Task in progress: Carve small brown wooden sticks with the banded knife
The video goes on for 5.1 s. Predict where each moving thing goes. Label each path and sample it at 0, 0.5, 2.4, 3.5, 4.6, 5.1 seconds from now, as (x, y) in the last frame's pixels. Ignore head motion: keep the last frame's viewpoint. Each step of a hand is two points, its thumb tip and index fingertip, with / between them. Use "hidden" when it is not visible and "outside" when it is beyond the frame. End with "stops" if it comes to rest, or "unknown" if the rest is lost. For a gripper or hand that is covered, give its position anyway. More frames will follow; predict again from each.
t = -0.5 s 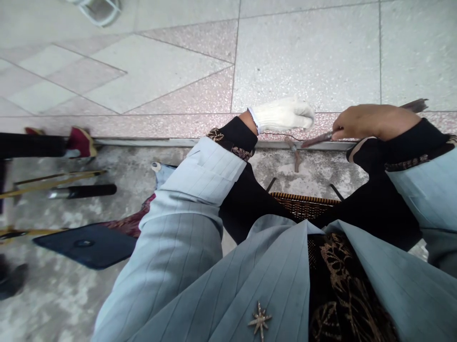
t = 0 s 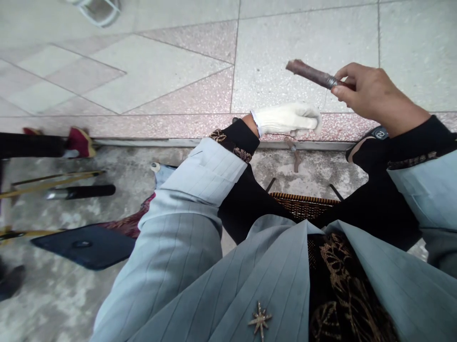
brown knife with metal band: (331, 83) (319, 135) hidden (329, 141) (328, 136) (335, 86)
small curved brown wooden stick: (295, 153) (295, 153) (295, 153) (295, 156) (292, 161) (290, 165)
left hand: (318, 128)/(316, 135) (312, 125)/(313, 127) (317, 129)/(312, 133) (313, 123)/(311, 127) (316, 119)/(315, 124) (326, 132)/(322, 139)
right hand: (334, 92)/(333, 87) (320, 140)/(321, 139) unknown

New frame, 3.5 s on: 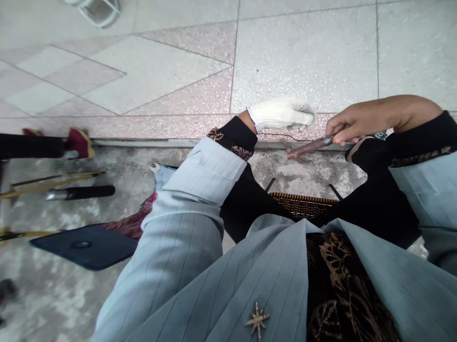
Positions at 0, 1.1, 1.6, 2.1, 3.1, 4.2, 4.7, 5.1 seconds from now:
brown knife with metal band: (328, 141) (327, 136) (334, 87) (331, 128) (333, 103) hidden (344, 64) (325, 136)
small curved brown wooden stick: (295, 156) (291, 161) (290, 165) (288, 169) (288, 169) (288, 169) (288, 169) (299, 162)
left hand: (312, 124)/(310, 127) (315, 119)/(315, 124) (326, 133)/(321, 139) (314, 106)/(308, 119) (320, 114)/(316, 125) (312, 112)/(308, 118) (323, 122)/(320, 132) (312, 119)/(311, 124)
right hand: (330, 138)/(333, 137) (329, 134)/(327, 135) (336, 96)/(340, 94) (337, 133)/(334, 133) (334, 114)/(335, 115) unknown

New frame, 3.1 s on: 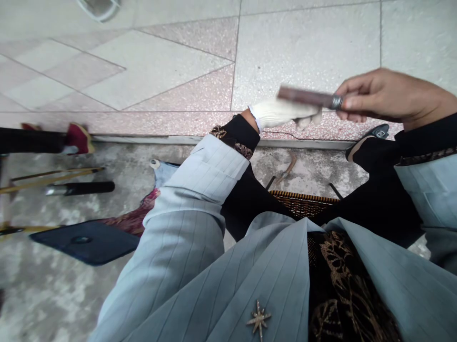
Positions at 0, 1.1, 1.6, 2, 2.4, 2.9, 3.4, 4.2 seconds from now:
brown knife with metal band: (336, 102) hidden (348, 62) (327, 135) (354, 51) (336, 127) (353, 56) (336, 135)
small curved brown wooden stick: (288, 169) (288, 169) (288, 169) (300, 160) (302, 159) stops
left hand: (322, 112)/(318, 123) (314, 110)/(310, 117) (325, 121)/(322, 131) (314, 117)/(313, 122) (326, 115)/(324, 126) (316, 118)/(312, 126) (326, 114)/(326, 125) (315, 127)/(314, 133)

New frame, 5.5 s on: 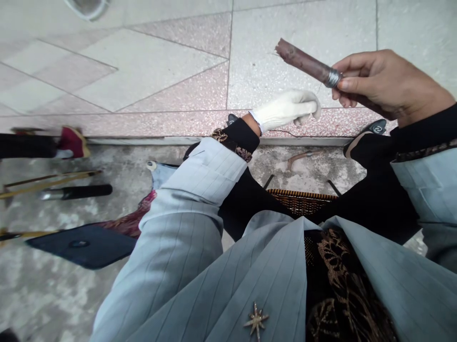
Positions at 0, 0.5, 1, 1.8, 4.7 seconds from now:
brown knife with metal band: (333, 79) (332, 85) (331, 93) hidden hidden
left hand: (318, 108)/(317, 118) (311, 127)/(310, 132) (316, 101)/(318, 110) (309, 124)/(310, 126) (309, 116)/(307, 121)

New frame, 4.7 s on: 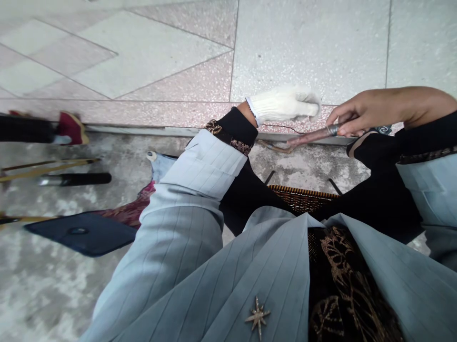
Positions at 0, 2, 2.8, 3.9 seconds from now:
brown knife with metal band: hidden hidden (334, 130) (345, 100)
left hand: (319, 110)/(316, 116) (319, 107)/(316, 114) (319, 106)/(315, 115) (328, 101)/(328, 110)

